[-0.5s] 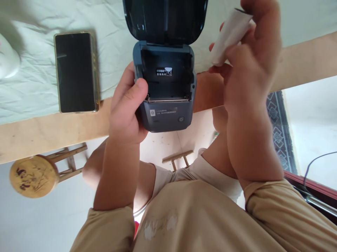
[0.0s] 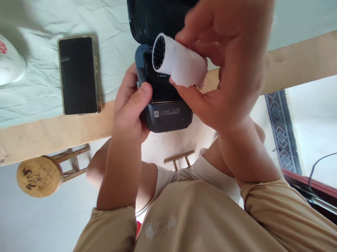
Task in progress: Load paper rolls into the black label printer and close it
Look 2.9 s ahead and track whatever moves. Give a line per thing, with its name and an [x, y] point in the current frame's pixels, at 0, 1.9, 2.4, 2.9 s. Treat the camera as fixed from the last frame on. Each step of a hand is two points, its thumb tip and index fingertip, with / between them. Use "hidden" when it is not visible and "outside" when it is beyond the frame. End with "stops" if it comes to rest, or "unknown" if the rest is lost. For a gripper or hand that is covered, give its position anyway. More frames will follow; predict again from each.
black label printer: [164, 90] [168, 86] [160, 83] [172, 87]
thin white paper roll with wide black core: [180, 60] hidden hidden [175, 88]
left hand: [144, 85]/[153, 61] [141, 85]/[154, 62] [130, 81]/[139, 74] [148, 85]/[163, 64]
right hand: [183, 77]/[177, 48] [169, 93]/[171, 52] [177, 106]/[172, 45] unknown

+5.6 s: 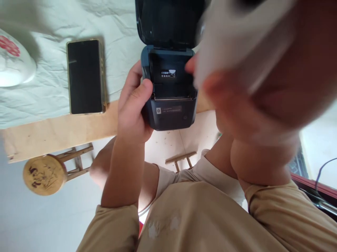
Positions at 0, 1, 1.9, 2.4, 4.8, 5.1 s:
left hand: [145, 79]/[155, 64] [161, 92]/[159, 68] [171, 107]/[158, 66] [162, 97]/[161, 62] [146, 76]/[157, 60] [150, 76]/[158, 62]

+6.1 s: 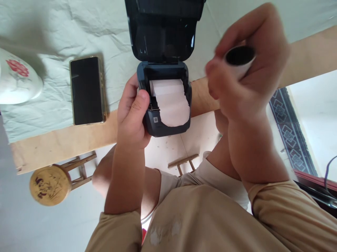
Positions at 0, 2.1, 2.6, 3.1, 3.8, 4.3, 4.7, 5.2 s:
black label printer: [164, 91] [163, 91] [163, 91] [161, 92] [163, 93] [164, 92] [165, 90] [166, 98]
thin white paper roll with wide black core: hidden [264, 57] [253, 36] [222, 55] [161, 93] [167, 94] [168, 99] hidden
thick white paper roll with narrow core: [167, 91] [206, 60] stops
left hand: [140, 90]/[150, 73] [140, 85]/[148, 74] [141, 84]/[150, 73] [141, 84]/[153, 76] [144, 87]/[152, 76] [162, 112]/[149, 75] [164, 131]/[148, 75] [156, 121]/[151, 82]

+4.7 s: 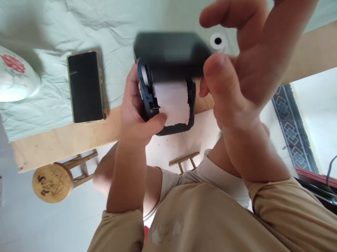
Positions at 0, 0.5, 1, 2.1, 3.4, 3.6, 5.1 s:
black label printer: [167, 85] [169, 94] [171, 95] [171, 95] [171, 91] [170, 94] [172, 95]
left hand: [167, 128]/[150, 70] [159, 118]/[153, 77] [161, 114]/[155, 70] [161, 117]/[157, 75] [164, 116]/[160, 76] [164, 124]/[163, 77] [159, 125]/[157, 73]

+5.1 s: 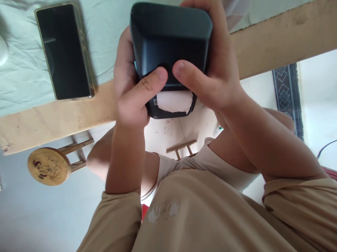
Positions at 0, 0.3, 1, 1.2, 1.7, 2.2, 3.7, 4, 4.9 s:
black label printer: [171, 58] [169, 60] [170, 59] [171, 61] [172, 61] [171, 63] [172, 68] [170, 66] [170, 66]
left hand: [153, 92]/[152, 27] [158, 78]/[156, 35] [156, 79]/[152, 27] [154, 92]/[155, 28] [158, 77]/[148, 45] [161, 90]/[155, 43] [161, 88]/[154, 30] [157, 75]/[150, 14] [134, 73]/[144, 8]
right hand: [178, 67]/[178, 12] [174, 66]/[173, 17] [178, 65]/[178, 10] [182, 64]/[181, 5] [182, 63]/[179, 9] [185, 64]/[180, 8] [182, 67]/[178, 27] [181, 66]/[179, 29] [188, 66]/[178, 35]

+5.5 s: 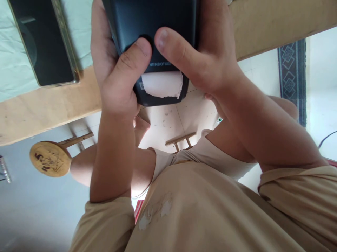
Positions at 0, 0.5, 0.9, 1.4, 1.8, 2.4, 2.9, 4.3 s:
black label printer: [154, 39] [153, 38] [153, 38] [153, 41] [152, 41] [152, 41] [152, 41] [152, 32]
left hand: [127, 54]/outside [126, 47]/outside [125, 48]/outside [108, 61]/outside [105, 51]/outside [100, 57]/outside [110, 51]/outside [138, 52]/outside
right hand: [165, 27]/outside [162, 27]/outside [179, 30]/outside [173, 31]/[162, 0] [182, 28]/outside [181, 32]/outside [172, 31]/outside [179, 21]/outside

